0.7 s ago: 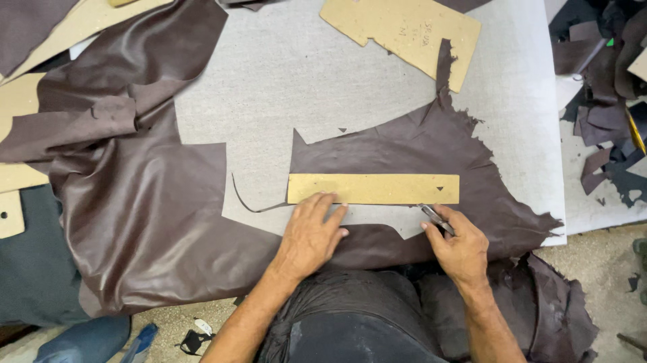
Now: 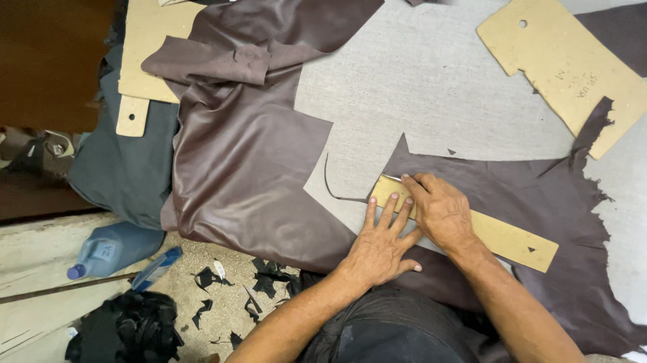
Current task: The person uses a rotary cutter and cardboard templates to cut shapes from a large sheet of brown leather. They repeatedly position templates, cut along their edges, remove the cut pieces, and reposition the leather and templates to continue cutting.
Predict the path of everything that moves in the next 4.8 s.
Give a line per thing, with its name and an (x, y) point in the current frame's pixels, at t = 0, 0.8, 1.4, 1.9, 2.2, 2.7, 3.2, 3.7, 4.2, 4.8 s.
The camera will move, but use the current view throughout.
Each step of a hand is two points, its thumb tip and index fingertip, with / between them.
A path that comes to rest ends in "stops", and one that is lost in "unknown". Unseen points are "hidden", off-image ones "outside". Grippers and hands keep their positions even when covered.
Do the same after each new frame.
long rectangular cardboard template: (465, 224) (450, 224) (451, 228) (473, 234) (475, 234) (477, 233) (459, 227) (464, 220) (366, 112) (366, 112)
metal cutting knife: (398, 179) (563, 262) (544, 309) (386, 219) (382, 220) (398, 222) (431, 232) (554, 295) (536, 249) outside
rectangular brown leather strip: hidden hidden hidden hidden hidden hidden hidden (458, 230) (458, 230) (609, 262)
left hand: (420, 269)/(423, 223) (455, 270)/(461, 237) (504, 271)/(518, 260) (456, 219)/(433, 205) (447, 217)/(445, 213) (430, 210)/(454, 215) (396, 193)/(444, 213) (401, 209)/(424, 191) (400, 190)/(409, 177) (397, 184)/(409, 177)
right hand: (418, 197)/(407, 176) (584, 294)/(574, 264) (539, 331)/(550, 311) (383, 225)/(388, 211) (378, 216)/(388, 205) (403, 242)/(396, 223) (453, 258)/(443, 231) (553, 295)/(562, 280) (514, 251)/(549, 250) (640, 274)/outside

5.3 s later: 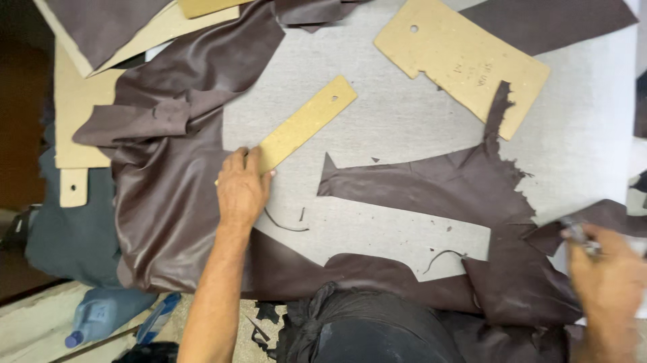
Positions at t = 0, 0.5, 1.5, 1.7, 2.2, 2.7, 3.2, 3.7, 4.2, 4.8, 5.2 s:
long rectangular cardboard template: (288, 135) (436, 190) (416, 196) (416, 196) (411, 198) (402, 195) (417, 198) (409, 200) (404, 199) stops
metal cutting knife: (580, 236) (602, 241) (501, 236) (500, 237) (502, 241) (467, 187) (346, 170) (540, 218) (502, 222) (433, 225) (523, 240)
rectangular brown leather strip: (602, 217) (611, 247) stops
left hand: (274, 172)/(256, 148) (359, 204)/(357, 174) (327, 196)/(328, 185) (327, 196)/(329, 184) (325, 198)/(329, 186) (378, 229)/(372, 199) (392, 247)/(386, 210) (386, 238)/(385, 203) (458, 238)/(488, 209) (462, 205)/(488, 209) (455, 205)/(486, 214)
right hand: (566, 236)/(577, 239) (591, 242)/(601, 232) (500, 227)/(501, 218) (497, 229)/(500, 218) (494, 229)/(500, 216) (474, 205)/(470, 183) (365, 186)/(352, 167) (560, 234)/(549, 215) (496, 242)/(506, 224) (443, 246)/(430, 224) (545, 273)/(525, 234)

